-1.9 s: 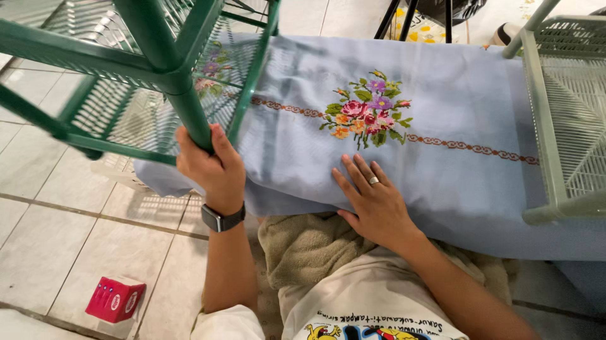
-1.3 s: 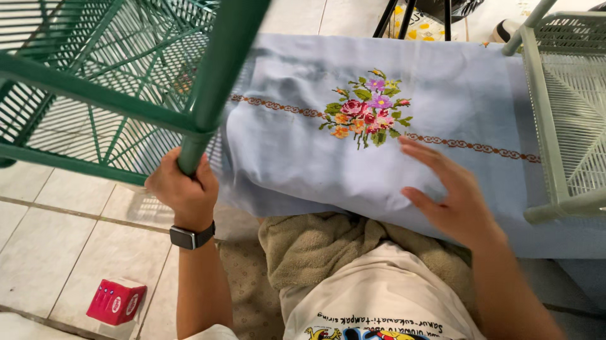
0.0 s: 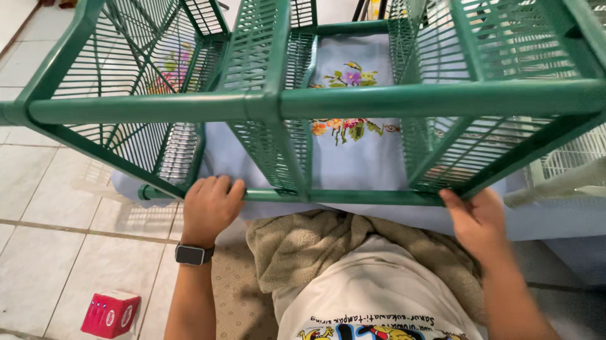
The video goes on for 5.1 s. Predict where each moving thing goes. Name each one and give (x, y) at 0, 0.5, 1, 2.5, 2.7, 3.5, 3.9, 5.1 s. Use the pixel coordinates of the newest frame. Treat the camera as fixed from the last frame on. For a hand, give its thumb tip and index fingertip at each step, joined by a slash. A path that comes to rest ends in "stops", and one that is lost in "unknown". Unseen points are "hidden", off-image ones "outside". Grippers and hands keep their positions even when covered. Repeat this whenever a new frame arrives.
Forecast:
green plastic three-tier rack: (275, 94) (262, 98) (253, 104) (259, 101) stops
left hand: (240, 195)/(239, 185) (234, 193)/(224, 172) (252, 191)/(231, 183) (503, 138)/(494, 101) (501, 139)/(493, 100) (495, 142)/(484, 105) (494, 137)/(477, 102) (445, 127)/(490, 97)
right hand: (443, 192)/(443, 187) (414, 195)/(413, 195) (423, 201)/(441, 168) (475, 153)/(529, 137) (475, 154)/(527, 138) (474, 159)/(521, 137) (472, 158)/(521, 137) (475, 155)/(529, 120)

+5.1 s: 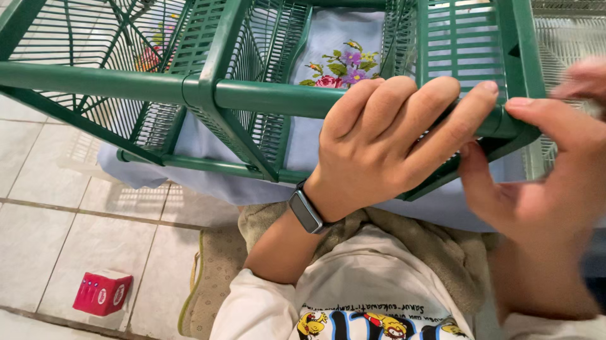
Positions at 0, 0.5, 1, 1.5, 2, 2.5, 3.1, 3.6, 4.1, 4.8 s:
left hand: (440, 113)/(490, 79) (430, 107)/(487, 71) (453, 125)/(474, 70) (419, 122)/(468, 81) (449, 140)/(449, 88) (452, 133)/(437, 89) (422, 117)/(445, 83) (438, 122)/(468, 95) (464, 141)/(470, 96) (461, 139)/(457, 97)
right hand: (472, 145)/(531, 107) (468, 131)/(475, 95) (474, 140)/(477, 103) (467, 143)/(471, 102) (447, 141)/(469, 94) (459, 132)/(468, 93) (457, 127)/(474, 91) (450, 138)/(511, 98) (456, 137)/(490, 101) (469, 127)/(484, 88)

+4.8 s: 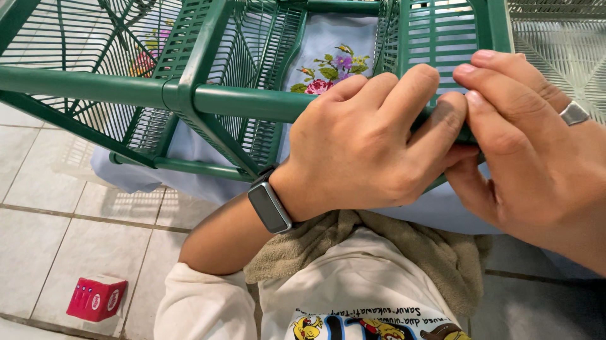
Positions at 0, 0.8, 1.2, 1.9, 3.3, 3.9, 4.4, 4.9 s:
left hand: (449, 140)/(445, 99) (409, 110)/(429, 80) (430, 112)/(413, 93) (404, 109)/(414, 91) (402, 105)/(405, 89) (434, 134)/(392, 99) (451, 141)/(387, 107) (440, 167)/(375, 118)
right hand: (458, 129)/(471, 90) (458, 140)/(475, 93) (450, 147)/(506, 76) (467, 155)/(525, 88) (522, 168)/(515, 120) (483, 172)/(455, 135) (474, 154)/(463, 131) (473, 155)/(463, 142)

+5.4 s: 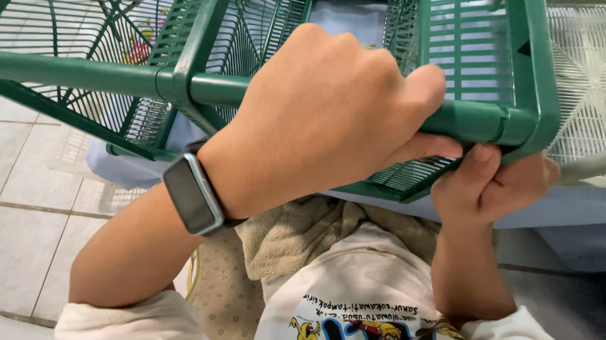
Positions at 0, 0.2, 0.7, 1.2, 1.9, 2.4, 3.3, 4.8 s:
green plastic three-tier rack: (225, 74) (227, 72) (232, 74) (230, 45) (220, 32) (221, 33) (235, 49) (233, 61)
left hand: (453, 157)/(390, 98) (427, 147)/(416, 80) (346, 197)/(338, 171) (358, 185)/(352, 159) (428, 170)/(380, 149) (408, 183)/(360, 161) (383, 190)/(361, 170) (379, 185)/(393, 175)
right hand: (486, 143)/(470, 126) (469, 166)/(471, 123) (404, 190)/(407, 184) (472, 182)/(456, 152) (555, 145)/(505, 131) (547, 154)/(503, 133) (465, 168)/(458, 137) (527, 177)/(571, 121)

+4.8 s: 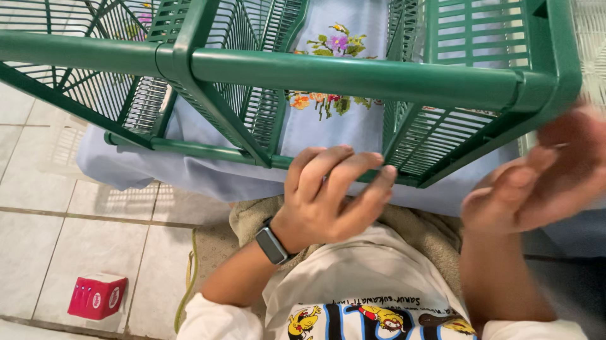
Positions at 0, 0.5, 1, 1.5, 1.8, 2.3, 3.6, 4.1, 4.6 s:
green plastic three-tier rack: (232, 57) (228, 55) (230, 56) (229, 55) (231, 55) (233, 55) (216, 48) (210, 38) (234, 40)
left hand: (379, 178)/(392, 167) (483, 121)/(497, 72) (483, 93)/(485, 62) (490, 84)/(456, 63) (461, 65)/(450, 63) (475, 76)/(451, 64) (435, 122)/(399, 72) (367, 109)/(364, 29) (222, 10)/(196, 18)
right hand: (523, 165)/(564, 110) (510, 127)/(525, 64) (489, 120)/(510, 62) (495, 117)/(508, 67) (498, 119)/(514, 65) (504, 119)/(515, 73) (488, 124)/(536, 82) (477, 150)/(524, 74) (541, 19)/outside

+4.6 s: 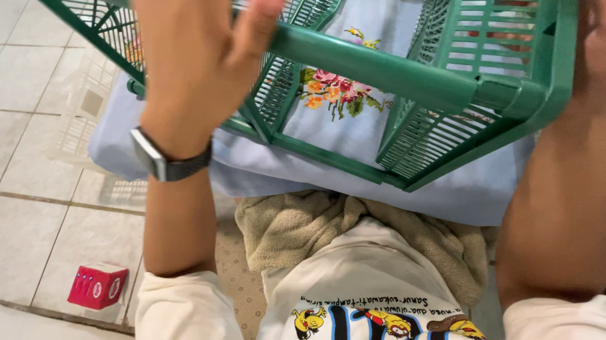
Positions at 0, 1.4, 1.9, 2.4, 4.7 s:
green plastic three-tier rack: (260, 42) (258, 54) (281, 27) (281, 29) outside
left hand: (261, 12)/(232, 19) (349, 160)/(319, 139) (329, 133)/(328, 101) (336, 141)/(328, 104) unknown
right hand: (562, 34)/(545, 4) (525, 90)/(522, 52) (481, 92)/(512, 25) (465, 101)/(476, 67) (560, 36)/(592, 9)

